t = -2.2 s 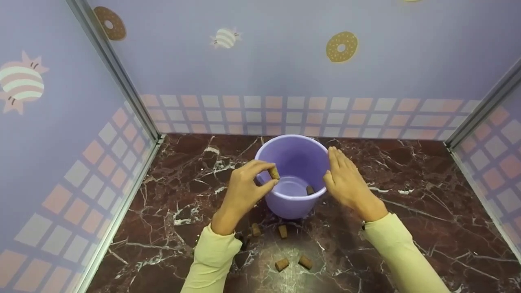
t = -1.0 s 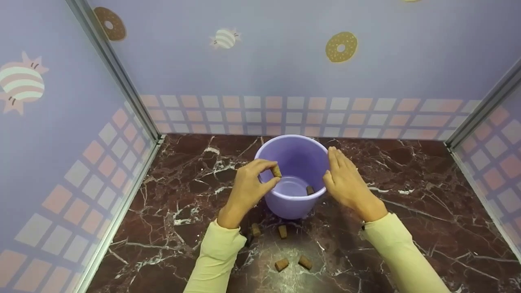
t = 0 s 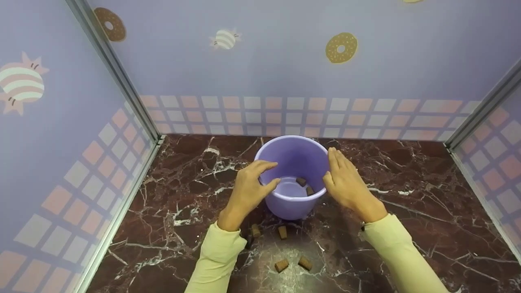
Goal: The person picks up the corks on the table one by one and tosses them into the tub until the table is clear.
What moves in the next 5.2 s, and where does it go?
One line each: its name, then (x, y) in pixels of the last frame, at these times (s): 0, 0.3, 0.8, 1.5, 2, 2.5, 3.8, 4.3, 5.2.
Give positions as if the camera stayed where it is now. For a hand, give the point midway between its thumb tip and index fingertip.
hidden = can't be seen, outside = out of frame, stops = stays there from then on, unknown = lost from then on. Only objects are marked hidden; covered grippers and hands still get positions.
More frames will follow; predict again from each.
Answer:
left hand: (275, 169) (275, 169) (273, 172) (263, 179) (257, 187) (255, 193) (251, 208) (252, 216) (252, 223)

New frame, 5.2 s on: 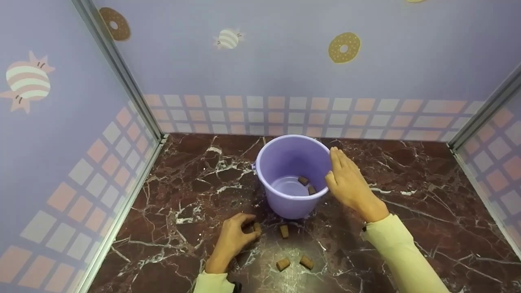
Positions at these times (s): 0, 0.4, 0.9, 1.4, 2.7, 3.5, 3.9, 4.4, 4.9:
small brown cork: (257, 229) (257, 229) (257, 229) (258, 228) (255, 224) (254, 212) (255, 206) (256, 197) (263, 186)
left hand: (254, 222) (255, 223) (254, 223) (255, 224) (253, 219) (252, 207) (253, 200) (254, 192) (261, 182)

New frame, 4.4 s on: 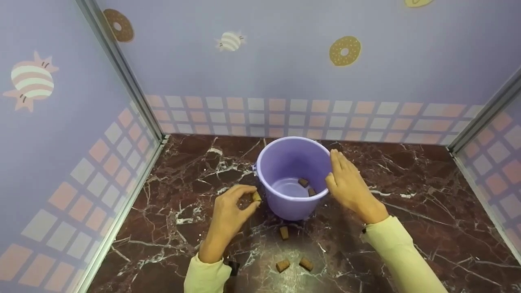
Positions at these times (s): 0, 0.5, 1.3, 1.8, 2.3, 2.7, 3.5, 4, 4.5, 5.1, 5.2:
small brown cork: (256, 197) (264, 187) (274, 179) (279, 176) (280, 174) (281, 174) (281, 173) (291, 178) stops
left hand: (255, 192) (261, 183) (272, 175) (277, 174) (278, 173) (279, 172) (280, 170) (281, 171) (280, 172) (272, 181) (271, 183)

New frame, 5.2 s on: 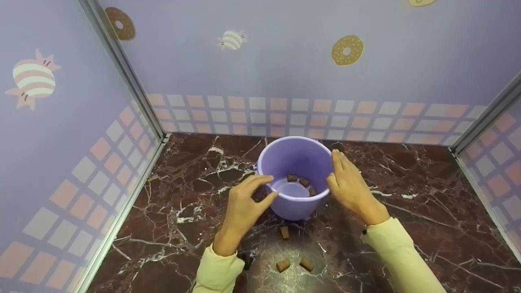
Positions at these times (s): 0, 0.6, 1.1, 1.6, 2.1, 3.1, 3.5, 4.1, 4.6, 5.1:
left hand: (272, 183) (268, 200) (269, 212) (275, 226) (274, 234) (285, 253) (286, 256) (285, 263) stops

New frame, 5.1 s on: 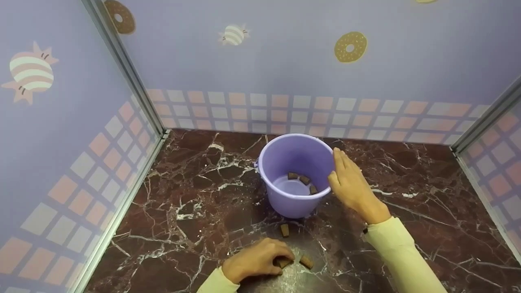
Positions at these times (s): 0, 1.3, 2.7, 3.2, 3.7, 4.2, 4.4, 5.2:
small brown cork: (284, 262) (282, 241) (267, 214) (266, 206) (263, 200) (261, 196) (263, 194) (269, 186)
left hand: (286, 261) (283, 236) (268, 210) (267, 202) (263, 197) (262, 192) (263, 190) (270, 183)

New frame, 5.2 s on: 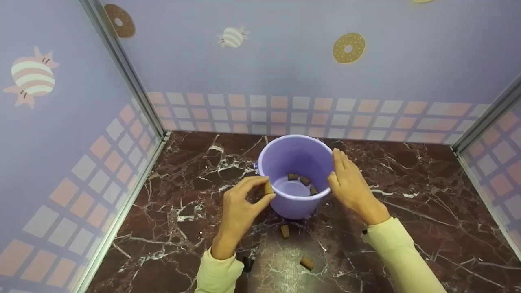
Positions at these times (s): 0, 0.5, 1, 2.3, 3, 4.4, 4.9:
small brown cork: (268, 187) (272, 184) (274, 180) (278, 175) (279, 173) hidden hidden
left hand: (269, 184) (272, 180) (274, 176) (278, 171) (280, 170) (272, 179) (263, 189)

